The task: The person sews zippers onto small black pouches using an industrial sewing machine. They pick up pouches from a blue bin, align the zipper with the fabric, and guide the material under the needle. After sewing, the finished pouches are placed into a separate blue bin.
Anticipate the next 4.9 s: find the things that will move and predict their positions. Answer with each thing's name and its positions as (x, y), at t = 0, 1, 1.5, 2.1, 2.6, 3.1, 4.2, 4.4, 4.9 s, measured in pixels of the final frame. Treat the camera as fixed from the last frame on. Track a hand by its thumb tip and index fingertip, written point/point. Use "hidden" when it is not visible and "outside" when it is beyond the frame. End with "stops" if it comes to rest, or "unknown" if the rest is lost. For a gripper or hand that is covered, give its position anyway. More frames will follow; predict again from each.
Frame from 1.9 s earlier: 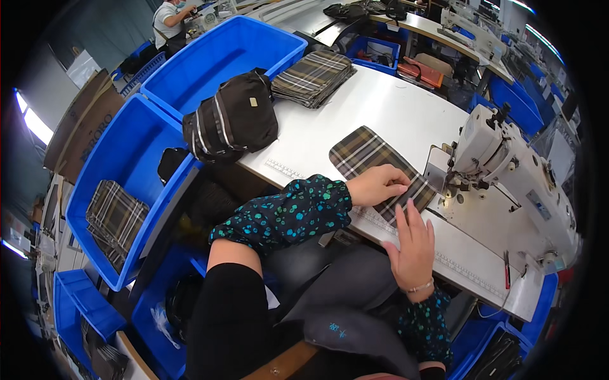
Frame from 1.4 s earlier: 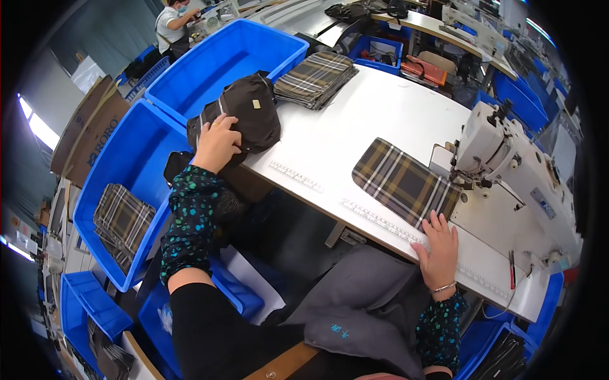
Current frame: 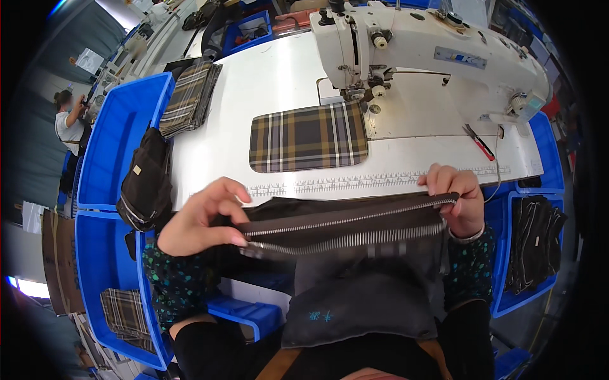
plaid fabric panel: (308, 138) (308, 138) (345, 97) (340, 98) (338, 99) hidden hidden hidden hidden
black zippered pouch piece: (343, 226) (298, 142) (308, 136) (306, 140) (308, 142) (310, 143) (318, 148) stops
left hand: (244, 244)/(245, 201) (323, 131)/(316, 126) (331, 130)/(327, 127) (331, 128)/(327, 124) (325, 138)/(318, 127) (335, 128)/(331, 128) stops
right hand: (451, 220)/(444, 211) (349, 175)/(341, 166) (355, 154)/(347, 142) (352, 151)/(346, 134) (354, 153)/(349, 136) (353, 168)/(352, 149) (353, 165)/(360, 160) stops

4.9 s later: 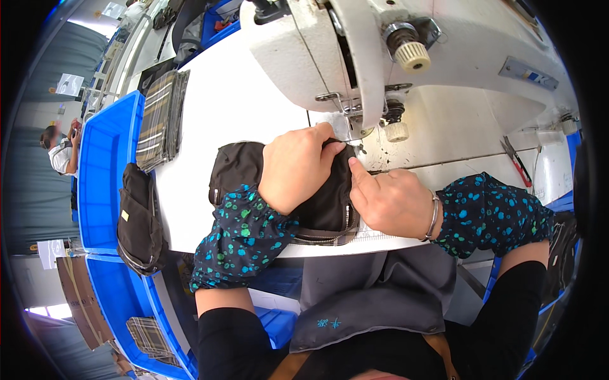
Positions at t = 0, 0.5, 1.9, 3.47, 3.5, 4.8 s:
plaid fabric panel: hidden hidden (244, 202) (250, 189) (250, 189) (252, 177)
black zippered pouch piece: (309, 202) (307, 199) (284, 151) (277, 133) (278, 133) (266, 124)
left hand: (336, 146)/(323, 145) (337, 143)/(327, 142) (340, 192)/(348, 165) (344, 162)/(351, 150) (344, 162)/(351, 151) (344, 147)/(348, 133)
right hand: (360, 196)/(370, 189) (364, 192)/(373, 187) (375, 212)/(371, 191) (370, 196)/(363, 174) (370, 197)/(363, 174) (364, 179)/(360, 161)

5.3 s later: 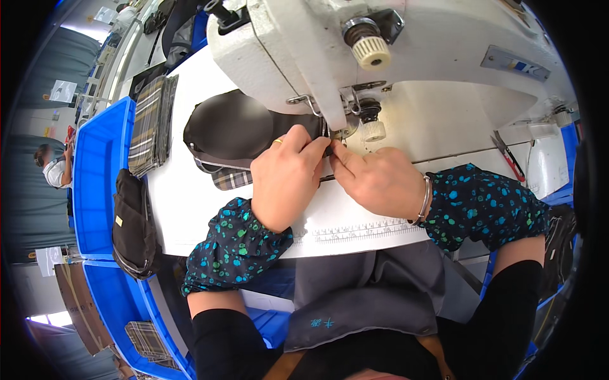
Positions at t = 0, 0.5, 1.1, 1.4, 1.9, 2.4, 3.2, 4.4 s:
plaid fabric panel: (234, 178) (237, 173) (239, 185) hidden hidden hidden (316, 149) (314, 129)
black zippered pouch piece: (257, 130) (253, 125) (252, 135) (248, 150) (277, 199) (290, 213) (311, 209) (294, 218)
left hand: (314, 155)/(323, 139) (318, 158)/(331, 139) (320, 161)/(330, 133) (327, 160)/(330, 137) (322, 169)/(329, 135) (323, 159)/(320, 133) (296, 136)/(290, 129) (318, 175)/(334, 156)
right hand: (352, 177)/(341, 159) (351, 183)/(343, 165) (348, 174)/(340, 159) (352, 162)/(344, 149) (347, 170)/(348, 162) (350, 163)/(354, 158) (353, 179)/(359, 174) (354, 205)/(352, 192)

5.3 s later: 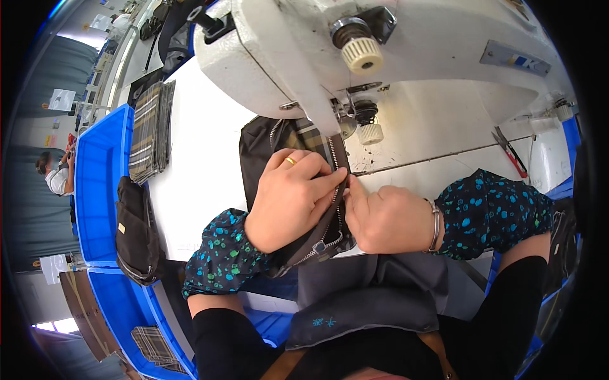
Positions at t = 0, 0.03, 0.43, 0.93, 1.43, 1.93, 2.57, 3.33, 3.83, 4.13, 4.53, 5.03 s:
plaid fabric panel: (309, 136) (310, 137) (311, 136) (316, 204) (321, 202) (319, 165) (334, 195) (337, 198) (346, 166) (355, 160) (348, 157) hidden
black zippered pouch piece: (276, 166) (276, 167) (269, 166) (260, 147) (258, 134) (279, 154) (269, 130) (269, 133) (278, 146) (278, 144) (278, 146) (282, 149)
left hand: (326, 190)/(342, 170) (326, 194)/(344, 174) (331, 191)/(345, 176) (324, 152)/(334, 141) (312, 172)/(314, 159) (257, 117)/(253, 119) (317, 180)/(343, 150) (324, 180)/(320, 171) (322, 201)/(332, 187) (324, 200)/(334, 189) (324, 198)/(332, 190) (329, 199)/(335, 187)
right hand: (363, 215)/(361, 193) (363, 217)/(361, 195) (366, 223)/(357, 199) (353, 184)/(349, 166) (353, 166)/(343, 153) (356, 196)/(350, 192) (358, 174)/(364, 175) (344, 177)/(342, 167) (353, 192)/(362, 185) (361, 201)/(353, 189) (363, 203)/(356, 185) (355, 212)/(345, 194)

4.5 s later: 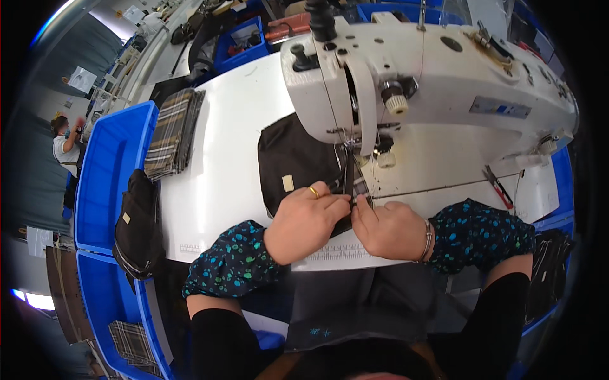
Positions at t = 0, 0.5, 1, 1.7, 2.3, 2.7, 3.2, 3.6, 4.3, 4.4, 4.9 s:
plaid fabric panel: (359, 184) hidden hidden hidden (328, 155) (327, 152) (329, 150) (324, 151) (320, 149) (320, 149) (325, 150)
black zippered pouch piece: (300, 166) (304, 170) (303, 169) (297, 148) (294, 144) (294, 145) (286, 142) (284, 150) (281, 158) (280, 160) (281, 164)
left hand: (334, 217)/(343, 210) (339, 217)/(346, 208) (339, 223)/(344, 212) (336, 191)/(343, 184) (329, 190)/(342, 175) (331, 191)/(343, 175) (337, 187)/(345, 166) (333, 192)/(342, 163) (341, 193)/(345, 165) (342, 194)/(346, 165) (326, 194)/(340, 167)
right hand: (366, 226)/(363, 209) (359, 234)/(352, 216) (363, 247)/(355, 227) (354, 223)/(346, 202) (356, 213)/(344, 195) (356, 211)/(343, 194) (359, 201)/(351, 188) (358, 200)/(356, 189) (358, 200)/(355, 188) (359, 197)/(355, 186) (360, 205)/(352, 192)

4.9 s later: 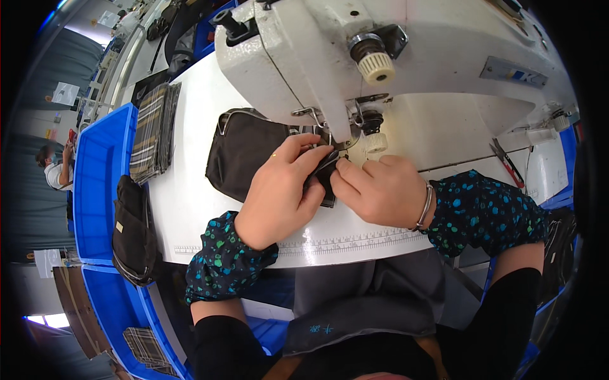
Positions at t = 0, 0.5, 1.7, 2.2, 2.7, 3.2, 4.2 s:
plaid fabric panel: (306, 132) (308, 134) (324, 186) hidden hidden hidden hidden
black zippered pouch piece: (259, 154) (267, 164) (261, 162) (262, 166) (259, 160) (259, 165) (257, 153)
left hand: (312, 181)/(325, 149) (314, 188)/(332, 161) (320, 168)/(329, 152) (332, 171)/(335, 151) (327, 167)/(335, 144) (325, 182)/(333, 166) (321, 165)/(332, 149)
right hand: (353, 190)/(342, 176) (347, 217)/(350, 209) (350, 204)/(354, 196) (354, 205)/(351, 191) (351, 190)/(350, 177) (355, 198)/(352, 184) (356, 182)/(348, 163)

